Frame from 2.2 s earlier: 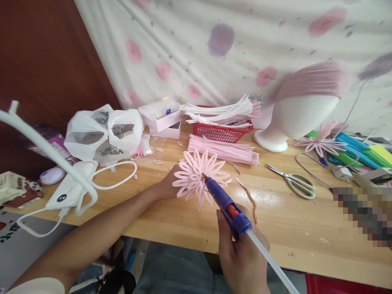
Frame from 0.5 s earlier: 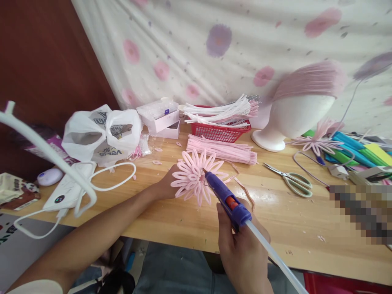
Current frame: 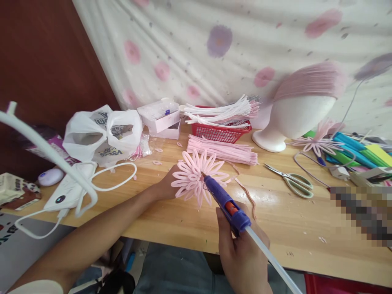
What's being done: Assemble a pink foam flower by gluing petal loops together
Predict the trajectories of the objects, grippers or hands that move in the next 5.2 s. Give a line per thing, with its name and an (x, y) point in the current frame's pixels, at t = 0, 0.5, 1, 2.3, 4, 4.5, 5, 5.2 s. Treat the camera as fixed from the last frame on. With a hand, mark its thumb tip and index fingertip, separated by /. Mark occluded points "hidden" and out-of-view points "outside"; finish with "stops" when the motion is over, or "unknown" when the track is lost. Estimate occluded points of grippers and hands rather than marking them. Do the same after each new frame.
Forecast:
pink looped-petal flower: (200, 176) (200, 176) (200, 175) (200, 175) (183, 154) (185, 155) (186, 156) (190, 159)
blue hot glue gun: (228, 205) (233, 208) (228, 204) (233, 207) (287, 203) stops
left hand: (198, 185)/(202, 184) (198, 186)/(204, 181) (199, 184)/(206, 181) (198, 184)/(207, 183) (183, 164)/(189, 162) unknown
right hand: (222, 210)/(221, 207) (223, 210)/(224, 206) (221, 208)/(221, 205) (225, 210)/(225, 206) (270, 226)/(269, 229) (201, 165)/(202, 168) unknown

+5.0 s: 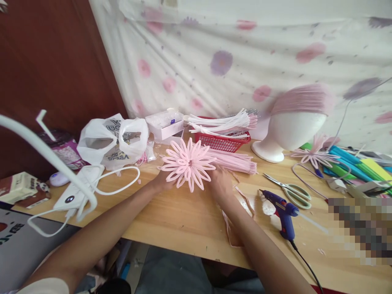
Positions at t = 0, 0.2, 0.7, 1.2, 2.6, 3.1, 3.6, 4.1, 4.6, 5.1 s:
pink looped-petal flower: (189, 163) (193, 166) (195, 172) (194, 173) stops
small pink petal loop: hidden hidden (235, 164) (203, 163) (201, 163) stops
left hand: (185, 175)/(192, 171) (187, 177)/(192, 179) (190, 181)/(195, 183) (192, 182)/(202, 179) (195, 183)/(204, 181) (194, 183)/(197, 185) (196, 182)/(206, 179) (193, 184)/(203, 179) (193, 183)/(204, 177) (193, 183)/(201, 179)

